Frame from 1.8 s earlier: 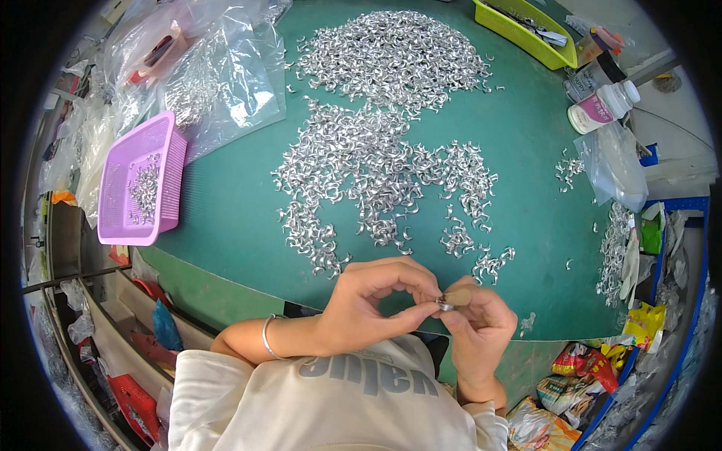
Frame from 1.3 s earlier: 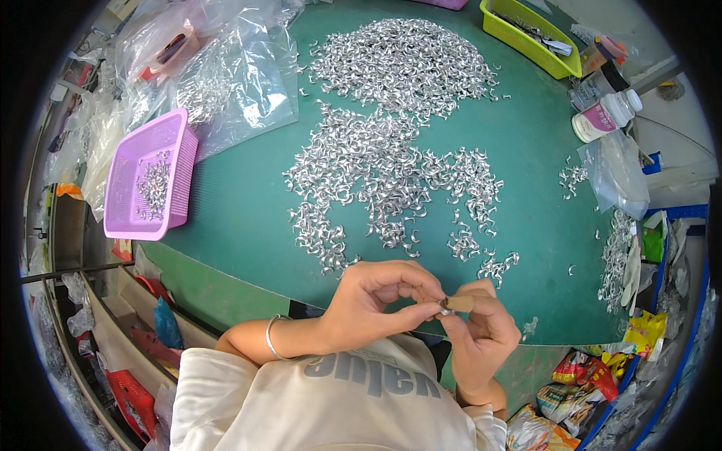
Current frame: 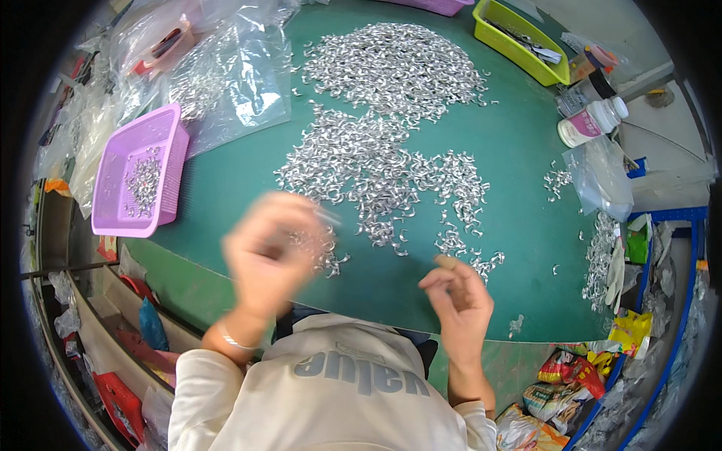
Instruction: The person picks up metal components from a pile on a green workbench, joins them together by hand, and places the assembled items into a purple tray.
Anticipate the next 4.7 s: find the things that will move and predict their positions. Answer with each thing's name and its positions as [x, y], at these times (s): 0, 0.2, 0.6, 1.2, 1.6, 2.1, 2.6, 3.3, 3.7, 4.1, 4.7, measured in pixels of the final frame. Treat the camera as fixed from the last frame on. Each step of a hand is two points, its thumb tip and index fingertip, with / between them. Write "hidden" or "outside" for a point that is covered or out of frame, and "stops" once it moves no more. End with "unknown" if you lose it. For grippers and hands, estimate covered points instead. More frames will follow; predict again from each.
small curved silver metal piece: [326, 215] [121, 179] hidden hidden hidden hidden hidden hidden hidden hidden hidden
small curved silver metal piece: hidden hidden [462, 255] [436, 290] [431, 293] [414, 285] hidden hidden hidden hidden hidden
small curved silver metal piece: hidden hidden hidden hidden hidden hidden [464, 264] [448, 288] [428, 276] hidden hidden
small curved silver metal piece: hidden hidden hidden hidden hidden hidden hidden hidden hidden [461, 253] [446, 281]
left hand: [305, 230]/[303, 227] [124, 185]/[121, 182] [307, 244]/[313, 219] [425, 294]/[430, 288] [426, 295]/[433, 285] [420, 267]/[420, 282] [434, 268]/[444, 260] [439, 294]/[444, 281] [423, 274]/[429, 275] [432, 260]/[433, 262] [436, 286]/[441, 278]
right hand: [436, 286]/[441, 265] [485, 255]/[491, 241] [467, 259]/[469, 252] [431, 299]/[440, 287] [435, 300]/[446, 292] [480, 240]/[490, 232] [470, 271]/[472, 268] [445, 296]/[456, 282] [482, 244]/[488, 235] [464, 259]/[465, 255] [445, 289]/[457, 277]

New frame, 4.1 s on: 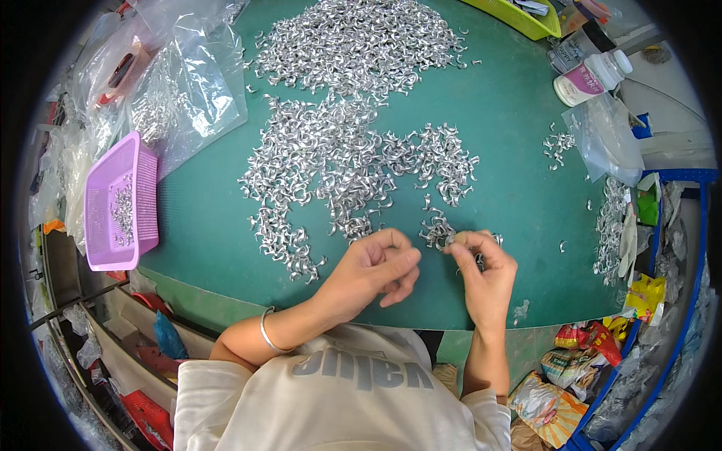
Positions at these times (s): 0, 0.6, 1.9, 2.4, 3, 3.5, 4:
small curved silver metal piece: [449, 240] [430, 279] [402, 301] hidden hidden hidden hidden
small curved silver metal piece: hidden hidden hidden [438, 226] [426, 288] [423, 296] [422, 306]
handful of silver metal pieces: [389, 272] [386, 273] hidden [376, 256] [372, 280] hidden hidden
left hand: [412, 256]/[415, 257] [418, 286]/[423, 277] [398, 280]/[407, 292] [400, 264]/[410, 247] [409, 296]/[414, 281] [411, 307]/[413, 292] [410, 313]/[416, 301]
right hand: [453, 247]/[454, 242] [431, 286]/[441, 274] [457, 244]/[462, 234] [443, 235]/[445, 232] [426, 291]/[421, 275] [422, 302]/[414, 283] [417, 305]/[410, 292]

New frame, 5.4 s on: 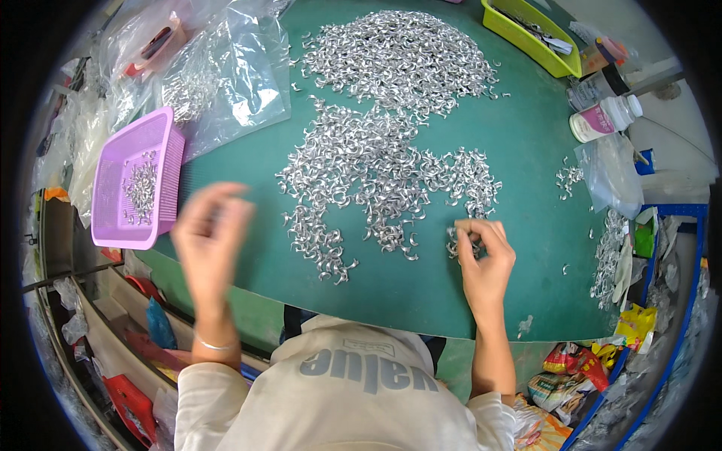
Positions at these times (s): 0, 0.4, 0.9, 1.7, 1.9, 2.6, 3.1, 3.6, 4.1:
small curved silver metal piece: hidden [437, 278] [445, 289] [189, 170] [107, 184] hidden hidden hidden hidden
small curved silver metal piece: hidden hidden hidden hidden hidden [455, 284] [456, 298] [457, 305] [454, 309]
handful of silver metal pieces: hidden [399, 273] hidden hidden hidden [416, 283] [415, 287] [413, 291] hidden
left hand: [238, 208]/[235, 191] [427, 286]/[431, 271] [429, 286]/[440, 286] [181, 181]/[188, 177] [111, 183]/[107, 182] [440, 300]/[452, 273] [439, 306]/[449, 293] [440, 304]/[449, 298] [444, 300]/[450, 305]
right hand: [459, 235]/[458, 227] [441, 286]/[454, 273] [440, 295]/[454, 281] [494, 267]/[498, 255] [489, 266]/[496, 251] [458, 288]/[467, 271] [451, 303]/[471, 291] [445, 313]/[465, 298] [443, 315]/[461, 299]

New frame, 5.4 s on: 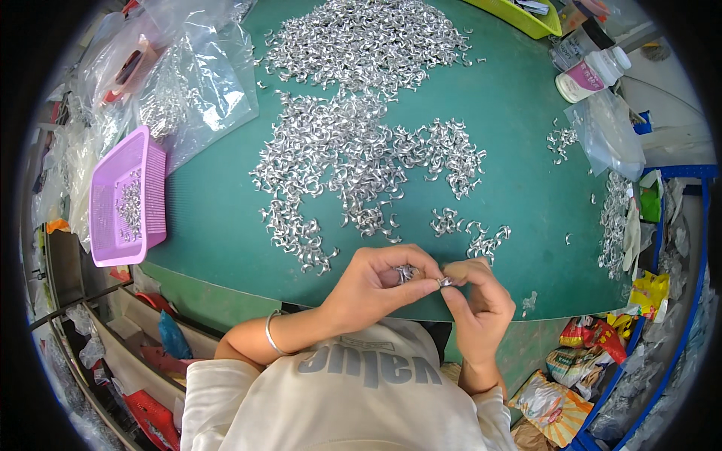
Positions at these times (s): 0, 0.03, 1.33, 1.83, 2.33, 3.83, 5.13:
small curved silver metal piece: [444, 282] [444, 283] [441, 297] [424, 294] hidden hidden hidden
left hand: [428, 285]/[435, 279] [428, 286]/[435, 279] [427, 308]/[436, 295] [421, 274]/[425, 289] [422, 264]/[436, 269] [430, 295]/[436, 286] [432, 282]/[437, 274]
right hand: [438, 287]/[452, 274] [436, 289]/[450, 275] [434, 300]/[447, 288] [422, 303]/[433, 291] [481, 244]/[488, 237] [440, 288]/[442, 276] [439, 287]/[451, 277]

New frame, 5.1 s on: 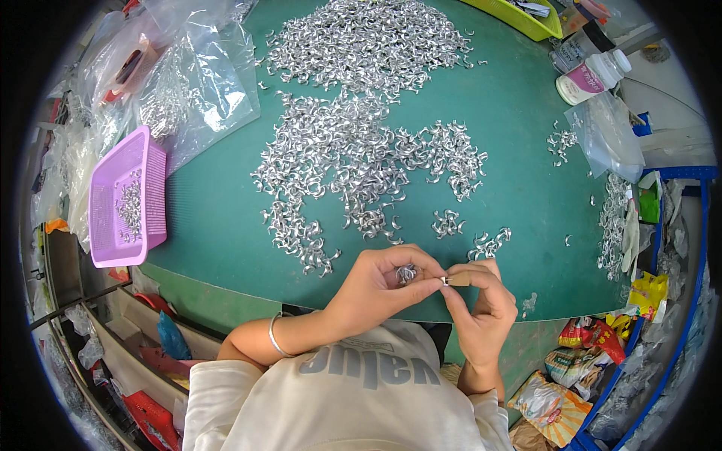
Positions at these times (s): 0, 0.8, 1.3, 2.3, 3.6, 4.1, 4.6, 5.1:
small curved silver metal piece: [443, 280] [444, 293] [426, 299] hidden hidden hidden hidden hidden
small curved silver metal piece: hidden hidden hidden hidden [452, 211] [440, 268] [436, 282] [408, 262]
handful of silver metal pieces: [406, 274] [406, 281] [404, 276] [400, 268] [394, 271] [392, 267] [394, 273] [406, 275]
left hand: [434, 284]/[440, 276] [433, 291]/[438, 292] [416, 290]/[423, 301] [431, 275]/[434, 268] [406, 249]/[417, 270] [429, 274]/[434, 263] [426, 273]/[423, 282] [415, 261]/[427, 260]
right hand: [441, 289]/[453, 279] [441, 296]/[460, 281] [443, 286]/[456, 277] [440, 286]/[452, 267] [461, 220]/[462, 208] [447, 273]/[438, 261] [436, 287]/[431, 284] [458, 236]/[464, 225]

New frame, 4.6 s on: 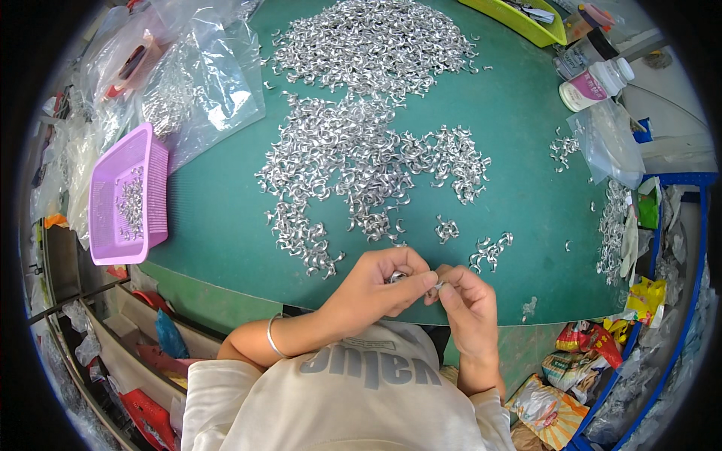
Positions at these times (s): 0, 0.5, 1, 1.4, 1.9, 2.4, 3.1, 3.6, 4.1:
small curved silver metal piece: [439, 285] [411, 265] hidden hidden hidden hidden hidden hidden hidden
small curved silver metal piece: hidden [453, 227] [443, 278] [441, 287] [443, 295] [290, 207] hidden hidden hidden
small curved silver metal piece: hidden hidden hidden hidden hidden hidden [431, 266] [423, 284] [406, 288]
handful of silver metal pieces: [397, 276] [408, 279] [399, 270] [396, 281] [393, 290] hidden hidden [371, 291] [388, 294]
left hand: [428, 277]/[425, 285] [417, 264]/[430, 263] [429, 278]/[433, 270] [427, 291]/[433, 280] [431, 299]/[439, 286] [274, 208]/[280, 202] [341, 238]/[357, 235] [414, 292]/[416, 275] [407, 274]/[403, 287]
right hand: [438, 290]/[434, 287] [460, 239]/[465, 229] [443, 280]/[460, 268] [434, 295]/[451, 281] [434, 300]/[447, 287] [469, 255]/[475, 243] [435, 273]/[436, 265] [428, 287]/[431, 277] [445, 260]/[452, 251]

